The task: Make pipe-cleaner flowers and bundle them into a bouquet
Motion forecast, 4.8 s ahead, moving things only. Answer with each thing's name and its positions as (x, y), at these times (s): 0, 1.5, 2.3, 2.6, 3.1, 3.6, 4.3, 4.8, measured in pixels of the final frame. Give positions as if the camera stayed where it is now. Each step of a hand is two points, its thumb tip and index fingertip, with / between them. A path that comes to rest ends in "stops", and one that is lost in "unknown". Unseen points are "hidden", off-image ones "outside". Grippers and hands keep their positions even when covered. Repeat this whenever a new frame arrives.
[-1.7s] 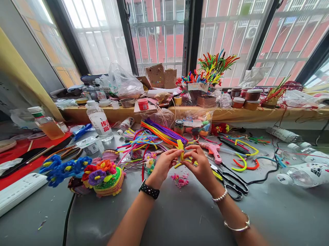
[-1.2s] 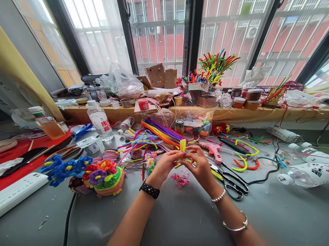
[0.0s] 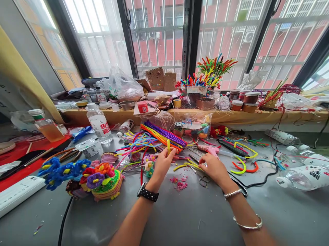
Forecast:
folded yellow pipe-cleaner bunch: (169, 147) (178, 151) (170, 148) (164, 145) (176, 149) (175, 149) (163, 142) (165, 142)
long yellow pipe cleaner: (194, 166) (200, 149) (192, 153) (188, 154) (189, 192) (174, 174) (177, 155) (179, 154)
left hand: (177, 149)/(177, 150) (188, 160)/(187, 154) (181, 157)/(178, 155) (173, 151)/(171, 150) (188, 162)/(186, 153) (185, 158)/(183, 153) (180, 153)/(173, 137) (182, 154)/(172, 135)
right hand: (200, 164)/(200, 165) (206, 148)/(207, 148) (211, 146)/(211, 146) (207, 146)/(206, 147) (188, 158)/(187, 162) (187, 160)/(186, 160) (192, 154)/(193, 154) (192, 155)/(193, 155)

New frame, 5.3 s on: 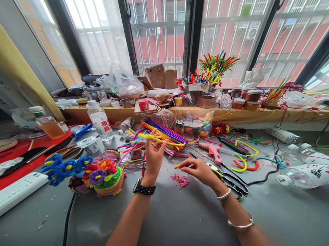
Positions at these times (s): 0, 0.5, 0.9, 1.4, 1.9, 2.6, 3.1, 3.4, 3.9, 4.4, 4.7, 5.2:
folded yellow pipe-cleaner bunch: (151, 137) (161, 141) (161, 141) (160, 141) (162, 141) (171, 144) stops
long yellow pipe cleaner: (170, 143) (182, 150) (188, 150) (189, 151) (191, 153) (195, 156) (198, 155) (190, 158) (189, 158) (188, 157) (194, 169) (193, 175)
left hand: (167, 142)/(156, 129) (176, 146)/(166, 132) (173, 145)/(164, 134) (173, 145)/(163, 133) (177, 148)/(166, 135) (182, 152)/(176, 138) (183, 153)/(178, 140) (184, 155)/(178, 140) (185, 154)/(178, 140) (184, 153)/(177, 139) stops
right hand: (182, 169)/(180, 169) (188, 156)/(184, 153) (199, 150)/(198, 149) (201, 150)/(199, 149) (203, 148)/(201, 147) (202, 147)/(202, 146) (206, 147)/(207, 148) (191, 159)/(192, 160) (191, 158)/(191, 160) (190, 158)/(191, 159) (191, 157)/(191, 160) (188, 158)/(188, 163)

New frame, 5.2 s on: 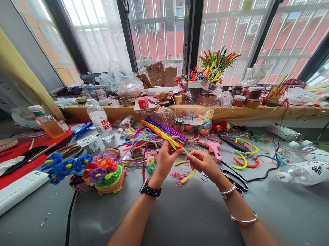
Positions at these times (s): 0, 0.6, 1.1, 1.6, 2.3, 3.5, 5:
long yellow pipe cleaner: (193, 172) (189, 170) (191, 175) (192, 171) (195, 155) (187, 161) (185, 150)
right hand: (188, 156)/(188, 161) (185, 158)/(184, 159) (185, 162)/(184, 164) (185, 159)/(184, 160) (199, 146)/(200, 148) (188, 157)/(183, 156) (190, 154)/(187, 153)

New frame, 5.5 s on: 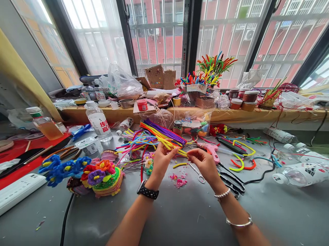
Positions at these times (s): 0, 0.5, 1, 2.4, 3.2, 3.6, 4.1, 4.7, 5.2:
folded yellow pipe-cleaner bunch: (166, 143) (169, 146) (180, 148) (182, 149) (185, 153) (184, 153) (184, 153) (180, 147) (183, 149)
left hand: (178, 149)/(172, 142) (179, 148)/(175, 145) (190, 155)/(190, 152) (185, 156)/(191, 154) (193, 164)/(195, 158) (193, 165)/(192, 163) (192, 163)/(191, 165) (184, 154)/(184, 156) (185, 155)/(185, 159)
right hand: (189, 155)/(188, 155) (193, 152)/(190, 154) (192, 154)/(187, 150) (197, 148)/(194, 150) (196, 149)/(196, 150) (192, 151)/(190, 151) (191, 152)/(189, 153) (196, 149)/(193, 144) (197, 149)/(198, 138)

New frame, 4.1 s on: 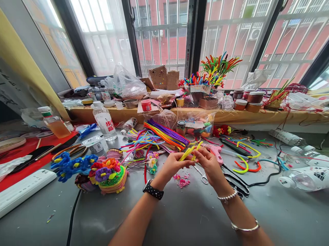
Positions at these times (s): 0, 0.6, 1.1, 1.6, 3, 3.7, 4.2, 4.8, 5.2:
folded yellow pipe-cleaner bunch: (188, 153) (183, 147) (186, 149) (188, 151) (190, 150) (189, 152) (180, 152) (182, 152) (182, 154)
left hand: (196, 163)/(195, 165) (188, 154)/(187, 157) (189, 155)/(188, 159) (192, 159)/(193, 161) (189, 155)/(195, 158) (190, 157)/(195, 159) (178, 146)/(181, 148) (182, 149)/(186, 151) (182, 149)/(185, 151)
right hand: (195, 152)/(192, 153) (199, 149)/(197, 144) (200, 149)/(201, 139) (197, 151)/(195, 150) (191, 154)/(189, 155) (189, 157)/(186, 159) (183, 163)/(183, 157) (183, 163)/(184, 164) (184, 163)/(187, 162)

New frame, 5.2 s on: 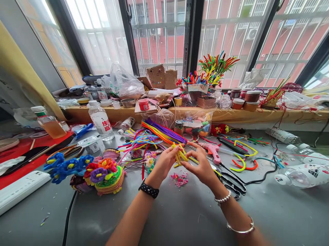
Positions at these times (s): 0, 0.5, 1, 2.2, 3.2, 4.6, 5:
folded yellow pipe-cleaner bunch: (179, 154) (179, 155) (181, 157) (187, 158) (186, 156) stops
left hand: (179, 148)/(182, 150) (180, 149)/(182, 149) (180, 149)/(183, 150) (191, 160)/(187, 155) (190, 158)/(188, 155) stops
right hand: (181, 162)/(185, 161) (179, 166)/(180, 163) (186, 168)/(182, 165) (189, 155)/(191, 147) (190, 155)/(188, 155) stops

